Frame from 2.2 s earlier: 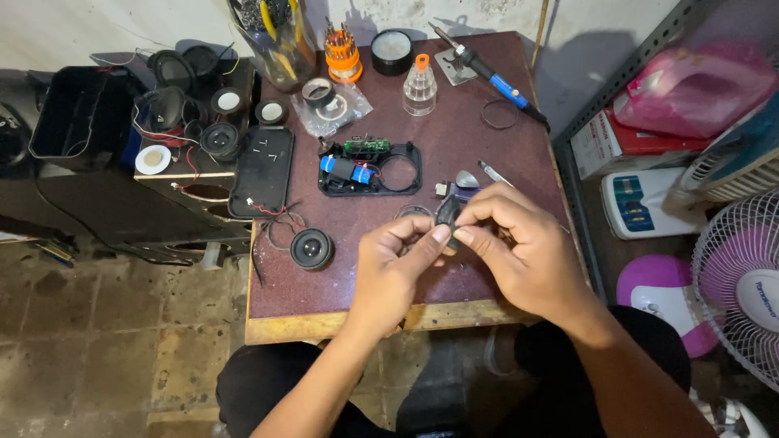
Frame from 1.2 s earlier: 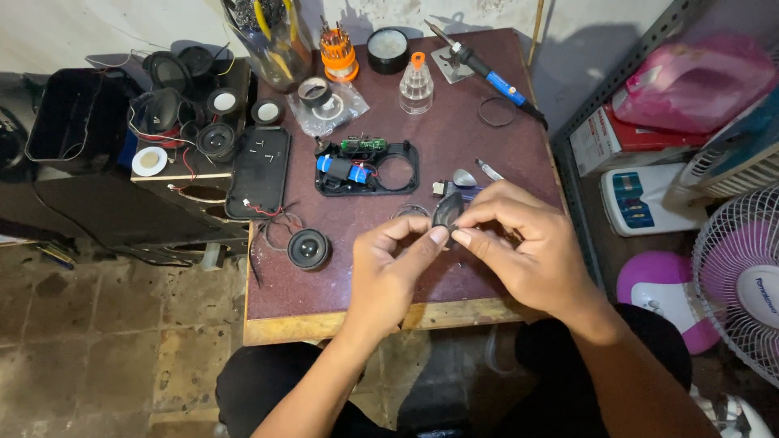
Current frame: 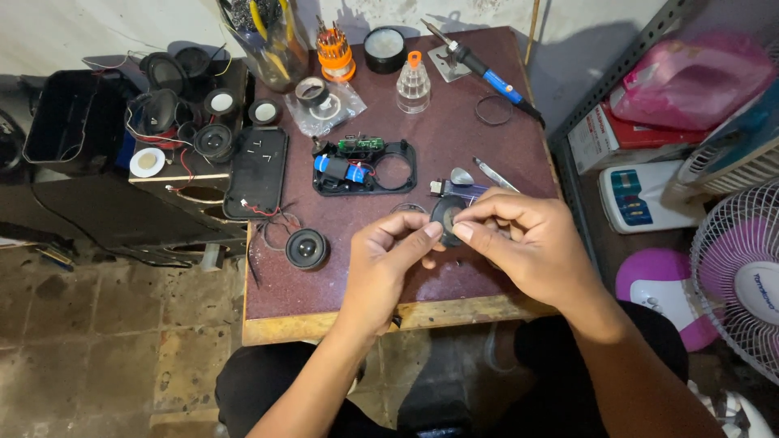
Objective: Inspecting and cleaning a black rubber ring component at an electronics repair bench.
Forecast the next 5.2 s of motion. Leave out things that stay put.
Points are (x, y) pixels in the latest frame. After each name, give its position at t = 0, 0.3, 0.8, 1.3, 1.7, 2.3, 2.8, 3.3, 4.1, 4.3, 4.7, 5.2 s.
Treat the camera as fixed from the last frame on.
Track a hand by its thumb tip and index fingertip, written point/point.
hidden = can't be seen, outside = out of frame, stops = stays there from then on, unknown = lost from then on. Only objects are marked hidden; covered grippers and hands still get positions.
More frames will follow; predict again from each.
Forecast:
black rubber ring: (449, 220) (448, 216) (445, 220) (445, 207) (446, 214) (424, 210) (408, 211) (441, 222) (441, 224) (443, 224) (456, 214) (453, 214)
left hand: (437, 223)/(443, 224) (440, 227)/(442, 236) (439, 227)/(448, 240) (442, 228)/(438, 236) (436, 228)/(440, 238) (405, 219)/(413, 224) (391, 217)/(396, 229) (421, 229)/(425, 226) (418, 222)/(423, 218) (438, 236)/(434, 217) (427, 219)/(423, 198) (431, 230)/(429, 215)
right hand: (460, 227)/(450, 221) (460, 229)/(453, 221) (454, 231)/(448, 229) (457, 223)/(455, 219) (454, 232)/(451, 230) (510, 192)/(515, 189) (478, 201)/(464, 204) (466, 219)/(460, 215) (465, 223)/(459, 217) (469, 219)/(461, 215) (486, 219)/(483, 208) (479, 233)/(461, 248)

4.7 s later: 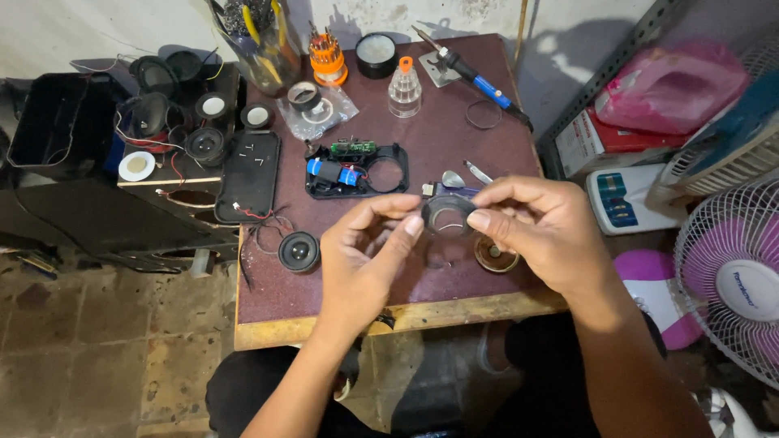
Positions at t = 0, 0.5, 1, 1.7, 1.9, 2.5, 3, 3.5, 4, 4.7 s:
black rubber ring: (448, 215) (445, 215) (440, 216) (437, 229) (454, 232) (447, 228) (444, 221) stops
left hand: (419, 220)/(415, 200) (423, 231)/(421, 217) (418, 230)/(420, 217) (422, 229)/(423, 220) (414, 224)/(413, 207) (430, 237)/(435, 236) (432, 234)/(435, 239) (431, 232)/(434, 226) (437, 232)/(437, 226) (440, 234)/(441, 238)
right hand: (477, 220)/(474, 209) (470, 233)/(453, 248) (469, 234)/(454, 247) (457, 226)/(453, 218) (484, 223)/(471, 228) (481, 226)/(468, 232) (452, 238)/(454, 232) (451, 232)/(452, 227) stops

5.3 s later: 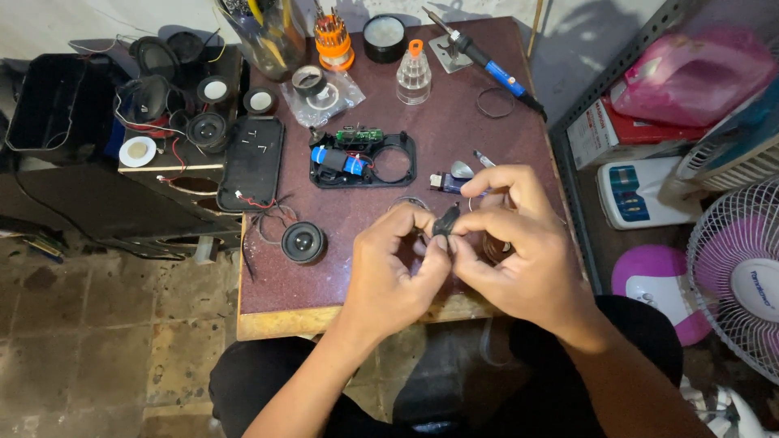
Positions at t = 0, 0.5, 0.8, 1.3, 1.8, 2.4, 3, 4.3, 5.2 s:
black rubber ring: (447, 221) (448, 225) (450, 227) (447, 231) (455, 230) (457, 227) (457, 229) (474, 234) (479, 244)
left hand: (438, 241)/(431, 250) (433, 240)/(431, 242) (438, 239)/(433, 245) (438, 250)/(431, 258) (440, 239)/(437, 249) (445, 244)/(439, 250) (446, 242)/(445, 248) (450, 259)/(459, 255) (445, 238)/(447, 249)
right hand: (456, 234)/(456, 236) (460, 234)/(458, 234) (463, 236)/(460, 238) (461, 249)/(462, 247) (464, 245)/(464, 241) (466, 244)/(468, 240) (467, 243)/(470, 241) (491, 253)/(482, 238) (471, 252)/(464, 233)

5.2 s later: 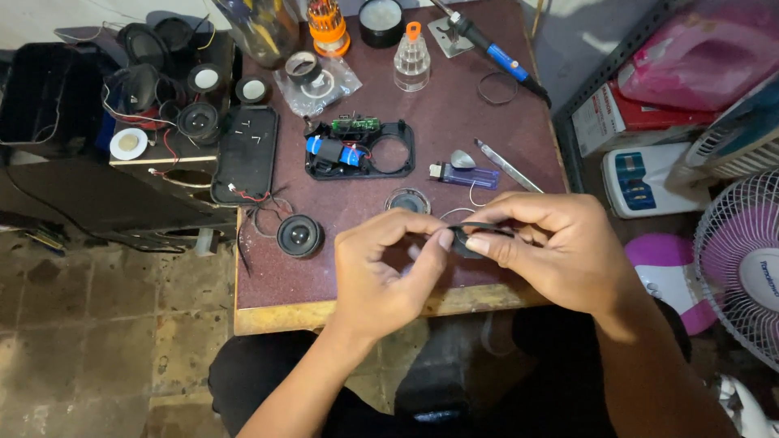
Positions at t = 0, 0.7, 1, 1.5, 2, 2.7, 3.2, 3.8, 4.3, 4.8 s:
black rubber ring: (480, 237) (474, 239) (473, 240) (469, 236) (463, 224) (463, 219) (464, 207) (483, 226) (467, 215) (463, 209)
left hand: (444, 231)/(447, 243) (439, 232)/(444, 239) (441, 233)/(444, 240) (445, 237)/(450, 241) (438, 226)/(445, 236) (449, 232)/(441, 246) (448, 229)/(442, 227) (429, 231)/(442, 216) (442, 220)/(447, 225) (446, 221)/(451, 222)
right hand: (472, 245)/(464, 226) (474, 249)/(465, 237) (468, 253)/(465, 242) (467, 241)/(466, 240) (485, 204)/(494, 216) (463, 234)/(461, 228) (503, 187)/(507, 184) (496, 225)/(483, 197) (490, 211)/(508, 217) (470, 222)/(466, 219)

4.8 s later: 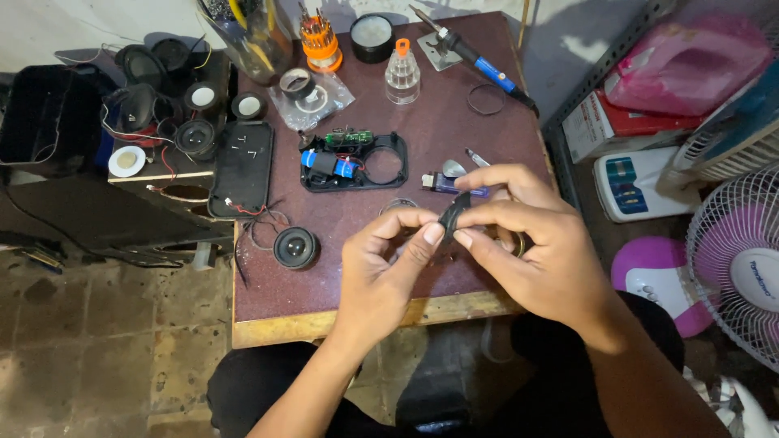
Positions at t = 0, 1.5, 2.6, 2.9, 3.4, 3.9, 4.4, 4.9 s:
black rubber ring: (453, 218) (460, 236) (463, 220) (457, 222) (450, 232) (452, 227) (441, 234) (450, 228)
left hand: (436, 230)/(442, 231) (452, 248)/(448, 262) (451, 245)/(447, 245) (450, 244)/(446, 253) (438, 249)/(430, 263) (444, 247)/(437, 255) (437, 252)/(432, 261) (440, 244)/(433, 251)
right hand: (460, 231)/(456, 227) (473, 250)/(474, 252) (473, 238)/(471, 239) (469, 241)/(473, 244) (461, 248)/(459, 246) stops

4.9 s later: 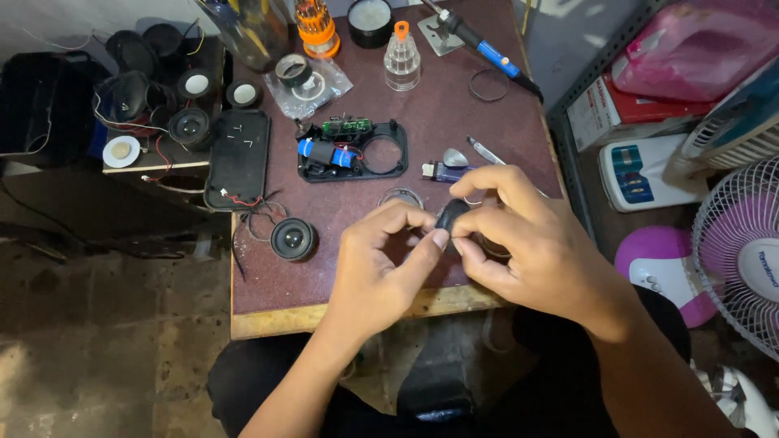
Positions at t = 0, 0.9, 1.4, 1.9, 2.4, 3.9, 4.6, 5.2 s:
black rubber ring: (450, 219) (460, 216) (444, 217) (447, 220) (449, 210) (449, 222) (418, 191) (429, 200)
left hand: (440, 235)/(433, 243) (448, 230)/(446, 230) (439, 238)/(438, 242) (436, 239)/(431, 241) (434, 227)/(437, 232) (435, 237)/(435, 243) (403, 211)/(406, 216) (412, 225)/(415, 222)
right hand: (464, 235)/(464, 234) (469, 229)/(468, 227) (460, 236)/(466, 231) (461, 238)/(464, 238) (464, 231)/(457, 220) (459, 229)/(459, 228) (481, 215)/(475, 215) (474, 210)/(472, 204)

